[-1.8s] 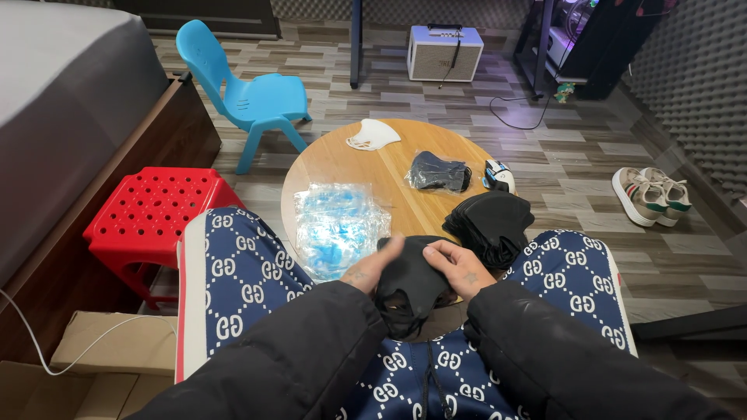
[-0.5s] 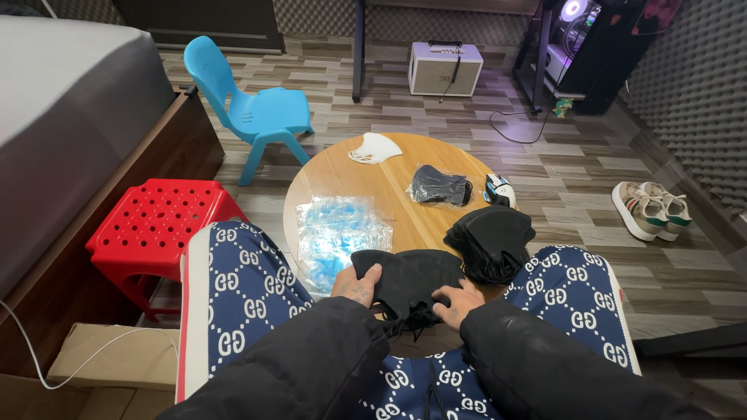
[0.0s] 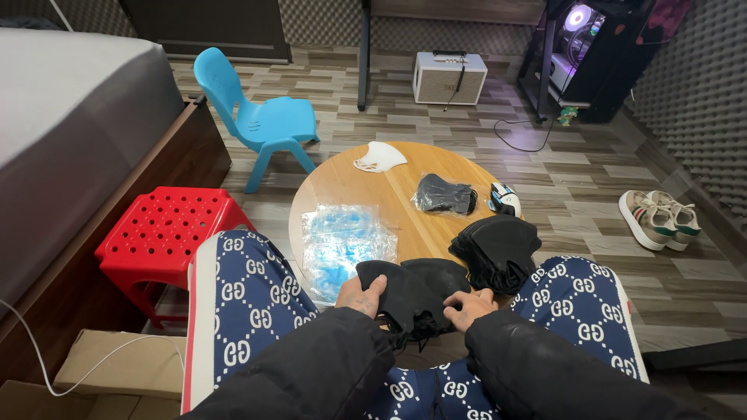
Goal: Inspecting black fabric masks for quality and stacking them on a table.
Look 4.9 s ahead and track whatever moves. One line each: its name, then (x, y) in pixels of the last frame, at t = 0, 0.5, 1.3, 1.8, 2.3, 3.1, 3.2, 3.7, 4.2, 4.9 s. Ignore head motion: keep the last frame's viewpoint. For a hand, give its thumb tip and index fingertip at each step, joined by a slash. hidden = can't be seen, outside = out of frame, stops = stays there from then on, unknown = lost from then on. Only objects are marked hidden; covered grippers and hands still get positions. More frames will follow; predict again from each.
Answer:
stack of black fabric masks: (396, 291) (394, 289) (384, 285) (403, 299) (416, 300) (422, 300) (422, 300) (407, 293) (390, 284) (392, 284)
black fabric mask: (441, 283) (443, 288) (448, 284) (417, 295) hidden hidden hidden hidden hidden hidden
left hand: (389, 274)/(376, 278) (388, 271)/(373, 275) (381, 263)/(364, 270) (407, 272)/(400, 275) (418, 258)/(404, 271) (394, 252)/(406, 253) (408, 256)/(408, 262) (393, 276)/(377, 280) (381, 264)/(362, 271) (386, 265)/(366, 271)
right hand: (447, 309)/(448, 305) (462, 298)/(473, 270) (475, 267)/(469, 262) (434, 280)/(440, 279) (437, 278)/(443, 271) (441, 270)/(434, 280) (442, 269)/(436, 278) (442, 277)/(440, 278) (435, 321)/(434, 298) (446, 306)/(446, 301)

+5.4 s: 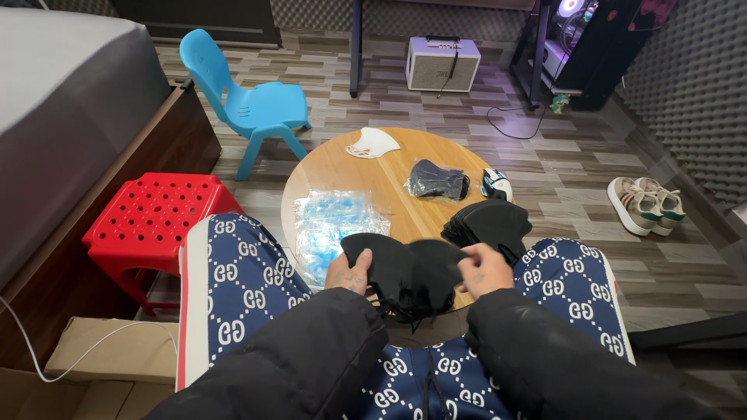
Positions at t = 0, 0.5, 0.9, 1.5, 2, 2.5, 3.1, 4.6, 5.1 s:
stack of black fabric masks: (382, 266) (381, 270) (395, 282) (412, 283) (415, 279) (415, 282) (399, 276) (393, 272) (390, 272)
black fabric mask: (434, 271) (412, 266) (412, 272) hidden hidden hidden hidden hidden hidden
left hand: (378, 245)/(358, 253) (397, 252)/(386, 257) (404, 253)/(395, 255) (410, 251)/(398, 260) (386, 236)/(396, 231) (388, 235)/(397, 238) (389, 264)/(379, 269) (390, 257)/(369, 262) (387, 258)/(370, 263)
right hand: (465, 265)/(461, 257) (441, 261)/(439, 255) (435, 261)/(441, 263) (432, 257)/(429, 264) (431, 255)/(427, 267) (430, 255)/(426, 265) (438, 260)/(435, 266) (436, 292)/(438, 285) (452, 270)/(451, 262)

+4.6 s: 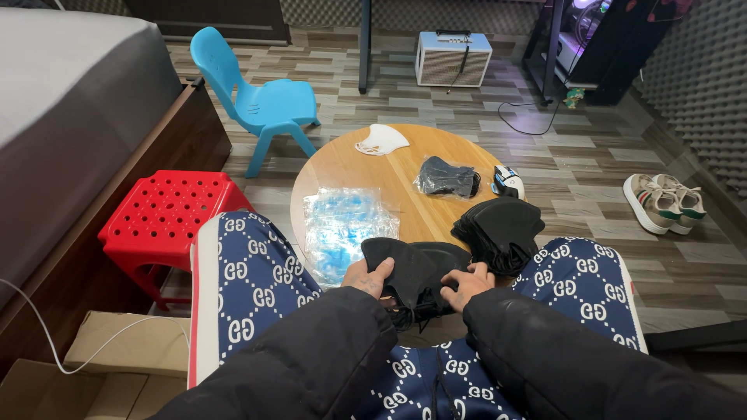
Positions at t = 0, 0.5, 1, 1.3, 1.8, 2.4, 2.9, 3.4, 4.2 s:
stack of black fabric masks: (399, 270) (396, 269) (386, 264) (395, 276) (412, 280) (419, 279) (419, 281) (420, 279) (389, 266)
black fabric mask: (442, 267) (440, 270) (442, 265) (413, 270) hidden hidden hidden hidden hidden
left hand: (396, 255)/(375, 259) (394, 256)/(376, 260) (391, 249)/(372, 256) (399, 257)/(387, 258) (397, 244)/(388, 249) (387, 233)/(394, 233) (384, 233)/(398, 233) (422, 262)/(408, 266) (393, 246)/(366, 256)
right hand: (443, 289)/(445, 282) (460, 267)/(458, 259) (466, 249)/(462, 240) (440, 261)/(443, 258) (439, 261)/(446, 261) (442, 252)/(433, 258) (441, 252)/(431, 261) (440, 253)/(431, 258) (432, 303)/(433, 289)

